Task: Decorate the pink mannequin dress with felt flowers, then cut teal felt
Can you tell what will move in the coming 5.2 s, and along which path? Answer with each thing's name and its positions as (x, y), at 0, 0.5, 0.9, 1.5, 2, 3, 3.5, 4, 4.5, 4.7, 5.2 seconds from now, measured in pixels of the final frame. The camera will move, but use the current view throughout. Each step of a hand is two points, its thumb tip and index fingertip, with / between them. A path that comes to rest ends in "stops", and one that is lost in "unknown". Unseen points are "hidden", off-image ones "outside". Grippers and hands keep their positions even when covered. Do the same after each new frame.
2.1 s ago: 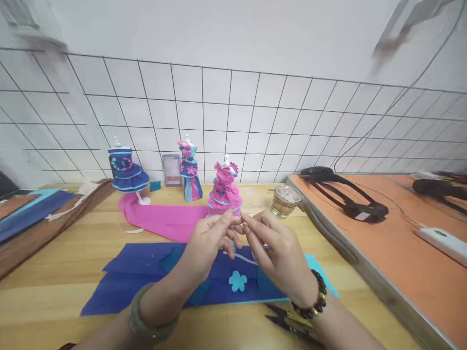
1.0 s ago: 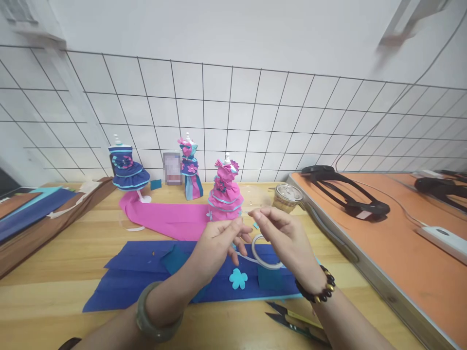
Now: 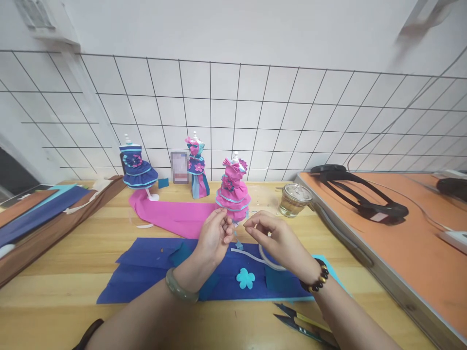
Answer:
right hand: (249, 229)/(245, 230) (249, 221)/(248, 221) (241, 210)/(239, 208) (240, 209)/(241, 208) (236, 208)/(245, 206) (241, 209)/(234, 207) (240, 214)/(232, 210) (246, 206)/(242, 206) (249, 271)/(245, 270) (246, 272)/(241, 272) (249, 266)/(248, 270)

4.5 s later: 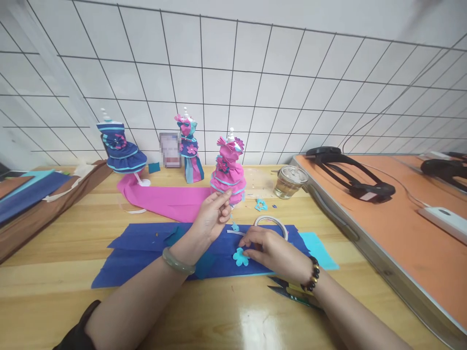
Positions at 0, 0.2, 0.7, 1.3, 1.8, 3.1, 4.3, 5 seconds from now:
light blue felt flower: (241, 257) (241, 257) (243, 255) (235, 209) (237, 196) (229, 189) stops
right hand: (245, 251)/(241, 250) (242, 251)/(237, 252) (245, 246)/(244, 249) (243, 211)/(240, 207) (240, 196)/(240, 194) (231, 190)/(233, 190) stops

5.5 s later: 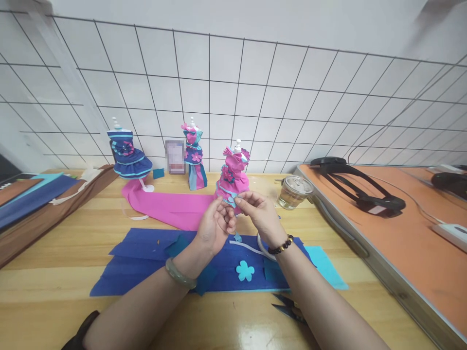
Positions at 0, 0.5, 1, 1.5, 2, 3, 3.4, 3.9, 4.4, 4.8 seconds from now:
pink dress mannequin: (233, 175) (233, 175) (233, 175) (233, 175) (233, 175) (235, 184) (240, 187) (240, 186) (237, 185) (237, 184)
light blue felt flower: (232, 200) (234, 202) (233, 200) (234, 200) (233, 200) (220, 195) (221, 194) hidden hidden hidden
left hand: (224, 197)/(229, 208) (231, 200)/(229, 209) (231, 200)/(228, 208) (237, 203)/(230, 209) (227, 197)/(224, 207) (214, 192)/(221, 208) (232, 202)/(225, 212) stops
right hand: (236, 200)/(237, 200) (235, 200)/(237, 199) (239, 197)/(239, 202) (253, 186)/(247, 198) (272, 162)/(265, 170) (237, 135)/(242, 153) (240, 136)/(244, 152) (246, 136)/(246, 150) (242, 135)/(242, 149) (240, 137)/(239, 148)

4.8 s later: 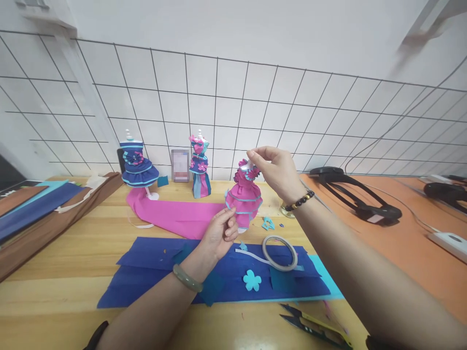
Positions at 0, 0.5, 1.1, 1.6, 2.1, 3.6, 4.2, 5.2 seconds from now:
light blue felt flower: (252, 280) (252, 280) (252, 280) (254, 280) (253, 282) (263, 259) (259, 258) (258, 258)
left hand: (237, 209)/(232, 216) (238, 209)/(230, 219) (262, 226)/(252, 237) (261, 226)/(255, 239) (265, 232)/(257, 243) (263, 265)/(269, 244) (262, 256)/(266, 239) (263, 263)/(264, 243)
right hand: (249, 151)/(247, 160) (280, 187)/(278, 183) (252, 274)/(253, 276) (259, 274)/(252, 269) (264, 281)/(254, 282) (270, 257)/(267, 249) (262, 273)/(259, 249) (265, 273)/(259, 251)

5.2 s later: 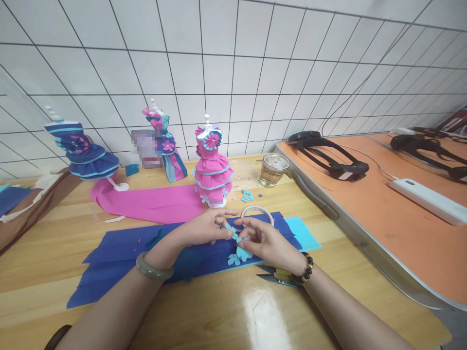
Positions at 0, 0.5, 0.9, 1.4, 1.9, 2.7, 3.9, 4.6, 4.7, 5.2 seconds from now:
yellow-handled thread snips: (279, 275) (279, 275) (279, 275) (278, 267) (247, 228) (236, 233) (236, 232) (252, 290) (253, 298) (256, 292)
light blue felt flower: (232, 231) (230, 228) (224, 227) (223, 226) (226, 227) (228, 229) (228, 229) (225, 223) (228, 225) (229, 218)
left hand: (236, 236)/(240, 216) (238, 234)/(240, 216) (230, 234)/(234, 214) (227, 234)/(231, 217) (224, 232)/(233, 214) (225, 233)/(242, 219) (224, 232)/(240, 217) (226, 227)/(231, 208) (230, 229)/(234, 210) (228, 218)/(231, 191)
right hand: (238, 244)/(234, 225) (241, 241)/(234, 224) (277, 256)/(271, 257) (288, 274)/(272, 260) (247, 233)/(253, 238) (241, 235)/(248, 238) (240, 234)/(249, 238) (254, 298)/(251, 282) (254, 311)/(250, 292) (243, 217)/(242, 201)

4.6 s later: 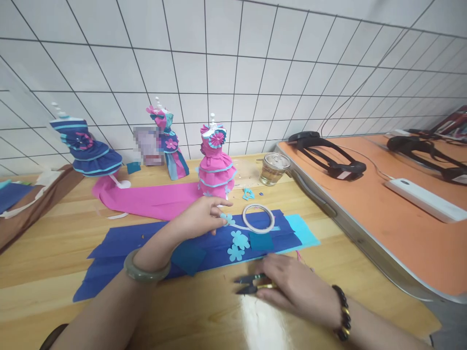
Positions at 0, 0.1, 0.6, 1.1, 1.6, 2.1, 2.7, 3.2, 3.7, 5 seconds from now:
white tape roll: (258, 218) (258, 218) (258, 218) (258, 218) (258, 218) (258, 218) (258, 218) (258, 218) (258, 218) (270, 198)
light blue felt flower: (228, 220) (232, 221) (234, 214) (226, 199) (228, 191) (234, 191) (235, 186) (238, 216) (217, 238) (221, 238)
left hand: (230, 223)/(233, 205) (234, 225)/(237, 207) (233, 214)/(234, 188) (225, 196)/(223, 172) (231, 198)/(226, 197) (216, 198)/(231, 193) (197, 175)/(191, 178) (206, 190)/(201, 193) (209, 191)/(201, 195) (240, 212)/(241, 226)
right hand: (257, 290)/(253, 276) (257, 303)/(253, 286) (247, 213)/(245, 198) (230, 197)/(232, 177) (236, 189)/(238, 173) (240, 185)/(235, 177) (239, 187)/(241, 170) (242, 215)/(238, 209) (221, 234)/(214, 232) (263, 220)/(259, 219)

